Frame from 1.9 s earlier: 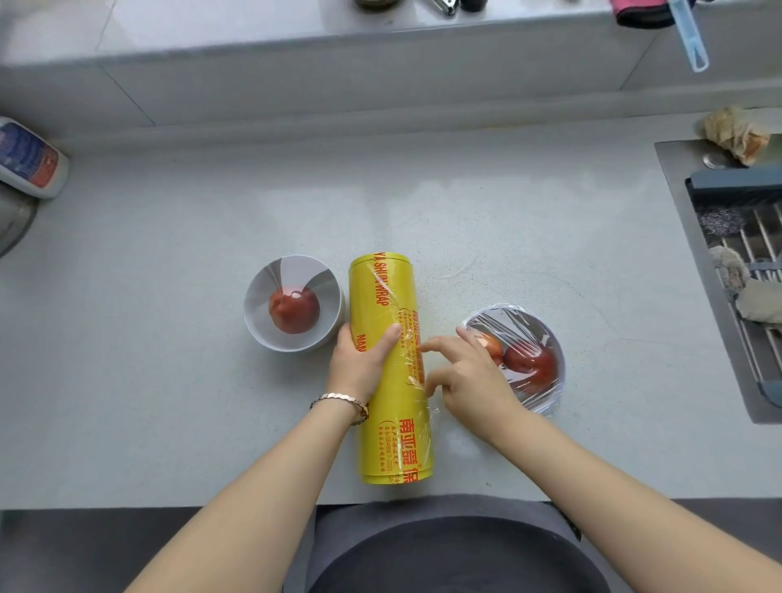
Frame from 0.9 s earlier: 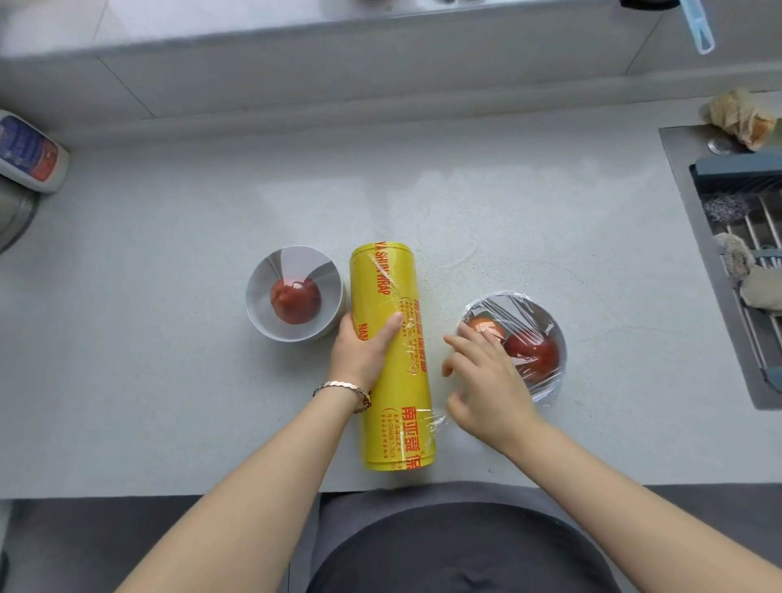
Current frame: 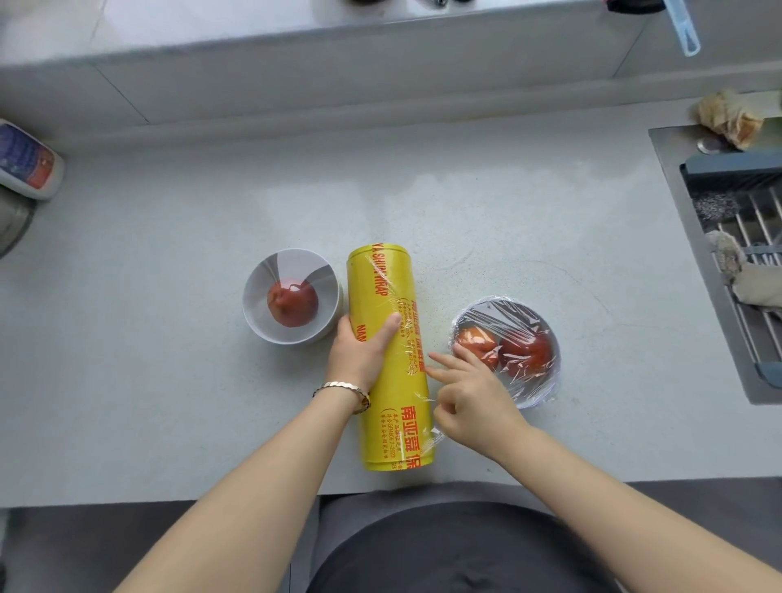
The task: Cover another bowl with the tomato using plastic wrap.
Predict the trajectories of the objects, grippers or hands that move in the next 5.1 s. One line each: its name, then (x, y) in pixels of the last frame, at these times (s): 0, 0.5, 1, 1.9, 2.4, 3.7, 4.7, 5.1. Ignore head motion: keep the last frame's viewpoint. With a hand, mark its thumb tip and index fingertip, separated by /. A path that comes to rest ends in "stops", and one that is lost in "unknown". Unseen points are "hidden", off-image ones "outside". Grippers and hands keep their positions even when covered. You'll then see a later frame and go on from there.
yellow plastic wrap roll: (390, 356) (391, 357) (389, 357) (258, 257) (297, 308) (171, 173) (168, 168) (168, 168)
white bowl with two tomatoes: (507, 352) (507, 352) (507, 352) (507, 352) (507, 352) (507, 352) (458, 366) (411, 375)
clear plastic wrap sheet: (505, 348) (503, 351) (503, 353) (507, 346) (507, 346) (507, 346) (456, 362) (410, 368)
left hand: (399, 313)/(369, 311) (399, 314)/(372, 313) (402, 314)/(373, 313) (299, 227)/(251, 192) (304, 233)/(298, 247) (226, 182)/(142, 170) (413, 365)/(412, 365) (367, 329)/(363, 342)
right hand: (444, 411)/(446, 423) (452, 429)/(437, 447) (419, 445)/(437, 457) (436, 398)/(457, 433) (284, 306)/(336, 252) (395, 307)/(382, 309) (494, 354)/(499, 357) (437, 337)/(444, 318)

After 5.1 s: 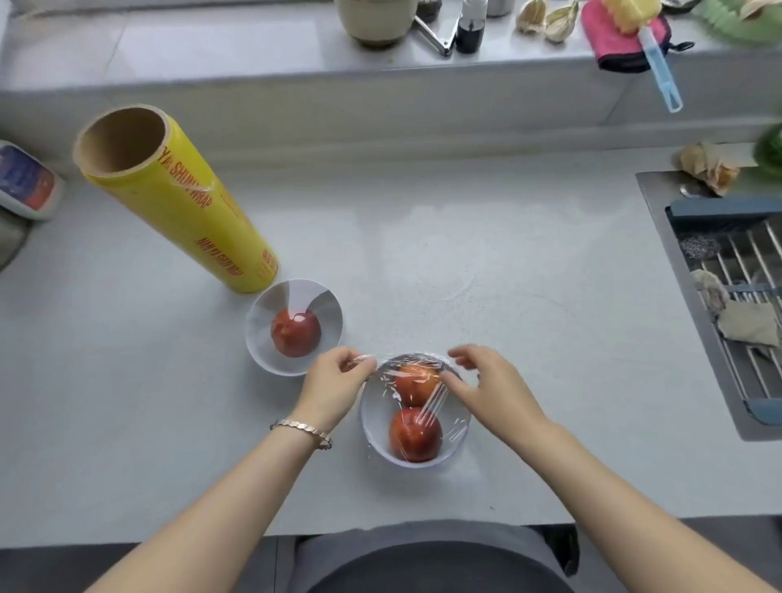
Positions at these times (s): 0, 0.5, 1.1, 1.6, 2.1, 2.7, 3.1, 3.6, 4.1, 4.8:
white bowl with two tomatoes: (415, 410) (416, 406) (416, 406) (416, 406) (416, 406) (416, 414) (420, 412) (418, 409) (398, 395) (396, 396)
clear plastic wrap sheet: (415, 403) (413, 403) (412, 399) (415, 393) (418, 388) (421, 409) (428, 410) (432, 402) (407, 387) (409, 391)
left hand: (372, 362)/(368, 376) (368, 347)/(370, 356) (368, 341)/(371, 351) (367, 331)/(374, 344) (366, 321)/(371, 334) (399, 336)/(388, 343) (431, 477)/(432, 351) (435, 462)/(426, 346) (456, 429)/(379, 352) (424, 451)/(419, 332)
right hand: (442, 371)/(448, 352) (425, 350)/(425, 357) (406, 349)/(420, 357) (429, 320)/(430, 332) (442, 319)/(444, 332) (463, 369)/(462, 394) (462, 383)/(459, 398) (485, 361)/(486, 374) (457, 365)/(442, 388) (460, 357)/(452, 374)

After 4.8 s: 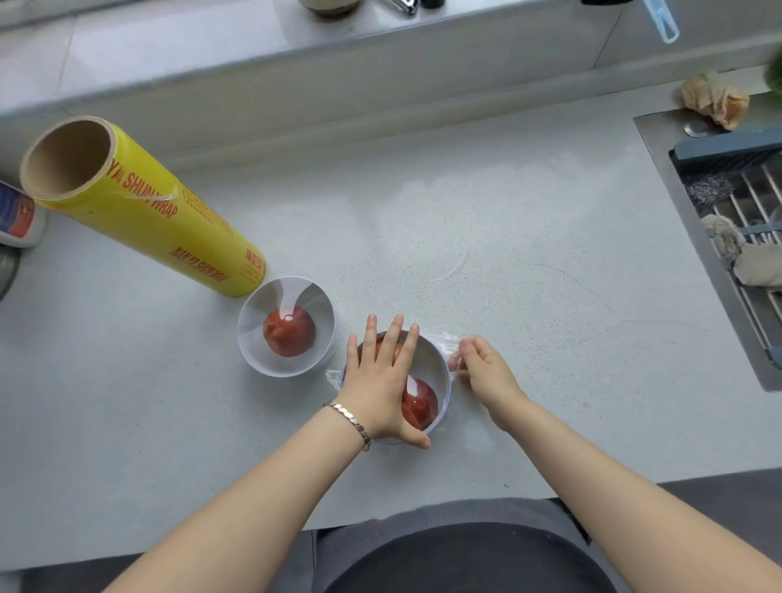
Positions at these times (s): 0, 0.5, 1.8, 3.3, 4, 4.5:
white bowl with two tomatoes: (397, 385) (399, 385) (402, 385) (418, 382) (420, 383) (425, 385)
clear plastic wrap sheet: (408, 379) (412, 376) (418, 376) (430, 376) stops
left hand: (430, 437)/(413, 318) (433, 432)/(411, 318) (439, 432)/(411, 322) (451, 426)/(422, 319) (459, 440)/(437, 322) (476, 430)/(417, 327)
right hand: (459, 339)/(451, 356) (479, 324)/(472, 341) (470, 317)/(467, 333) (477, 341)/(473, 356) (479, 337)/(478, 364) (472, 335)/(471, 363)

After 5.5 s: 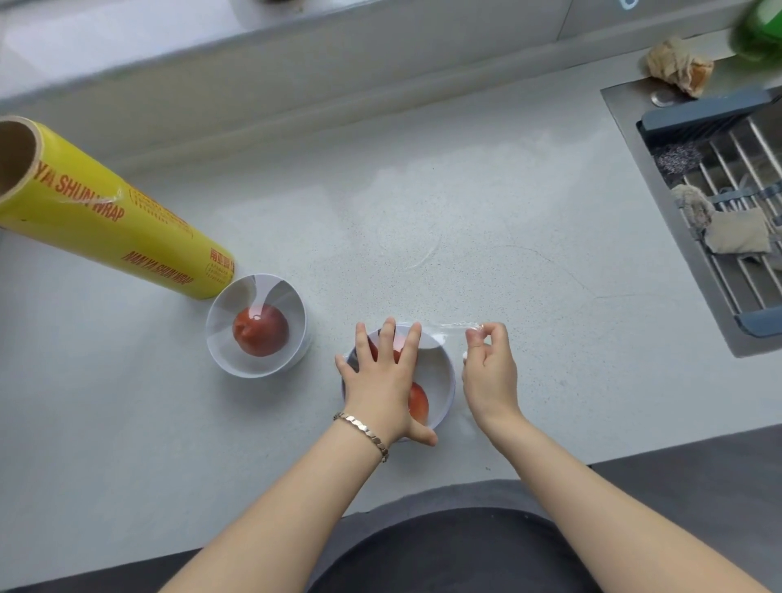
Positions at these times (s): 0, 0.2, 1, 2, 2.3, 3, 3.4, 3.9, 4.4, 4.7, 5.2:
white bowl with two tomatoes: (401, 379) (403, 380) (412, 391) (386, 469) (388, 481) (380, 475) (387, 487) (398, 464) (384, 447) (389, 448) (397, 419)
clear plastic wrap sheet: (417, 370) (418, 371) (419, 384) (397, 459) (397, 471) (398, 461) (400, 472) (408, 458) (391, 442) (389, 448) (397, 417)
left hand: (437, 434)/(414, 319) (438, 433)/(415, 320) (351, 364)/(371, 372) (379, 429)/(378, 387) (390, 446)/(389, 402) (383, 435)/(388, 399) (392, 442)/(402, 413) (389, 449)/(388, 385) (381, 421)/(378, 370) (390, 430)/(382, 372) (349, 369)/(360, 342)
right hand: (470, 326)/(468, 339) (477, 325)/(478, 337) (444, 355)/(433, 351) (404, 390)/(410, 404) (394, 398)/(408, 407) (432, 403)/(440, 414) (431, 350)/(410, 357) (391, 384)/(404, 399) (388, 478)/(369, 382) (375, 466)/(368, 371) (432, 412)/(406, 377)

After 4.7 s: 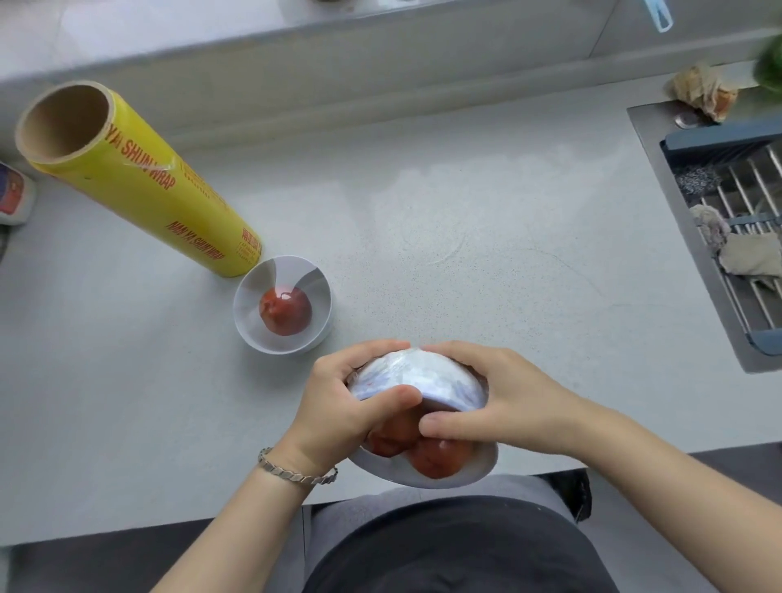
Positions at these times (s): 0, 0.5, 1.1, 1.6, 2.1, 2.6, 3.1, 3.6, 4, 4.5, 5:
white bowl with two tomatoes: (422, 417) (430, 391) (433, 424) (417, 414) (420, 414) (414, 416) (417, 420) (429, 414) (433, 416) (417, 425) (423, 433)
clear plastic wrap sheet: (422, 417) (430, 389) (433, 419) (420, 411) (422, 409) (414, 416) (416, 418) (429, 411) (433, 413) (419, 421) (427, 428)
left hand: (427, 398)/(417, 347) (394, 336)/(395, 320) (427, 364)/(427, 356) (430, 386)/(408, 356) (420, 399)/(402, 348) (421, 401)/(394, 336) (414, 395)/(383, 322) (405, 363)/(417, 342) (434, 375)/(426, 351) (419, 394)/(405, 359) (435, 405)/(420, 368)
right hand: (410, 431)/(401, 347) (466, 384)/(438, 354) (452, 392)/(428, 367) (420, 354)/(433, 361) (414, 324)/(426, 344) (447, 339)/(419, 336) (418, 376)/(387, 353) (447, 388)/(422, 364) (427, 378)/(419, 339) (437, 361)/(445, 375) (424, 368)/(462, 390)

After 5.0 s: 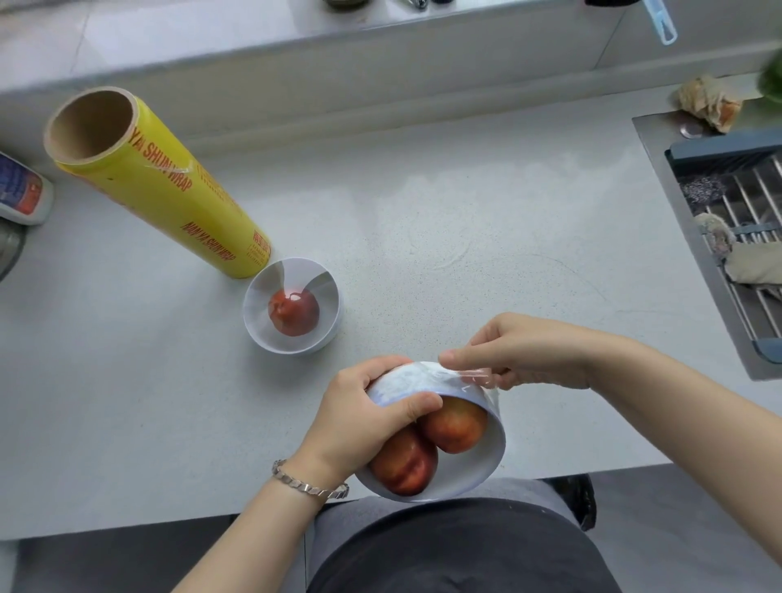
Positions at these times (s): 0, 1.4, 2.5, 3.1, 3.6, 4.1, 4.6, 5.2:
white bowl with two tomatoes: (430, 430) (434, 429) (431, 423) (428, 433) (424, 436) (433, 441) (460, 398) (428, 413)
clear plastic wrap sheet: (434, 425) (435, 425) (434, 420) (435, 425) (432, 426) (439, 432) (464, 394) (434, 408)
left hand: (442, 402)/(428, 367) (427, 394)/(420, 360) (430, 391)/(416, 359) (440, 405)/(423, 368) (437, 408)/(423, 371) (440, 403)/(447, 378) (457, 374)/(451, 329) (440, 401)/(424, 353)
right hand: (432, 367)/(469, 389) (444, 353)/(401, 364) (434, 356)/(434, 356) (441, 337)/(454, 358) (448, 356)/(465, 376) (450, 333)/(443, 354) (472, 335)/(470, 351) (443, 306)/(449, 330)

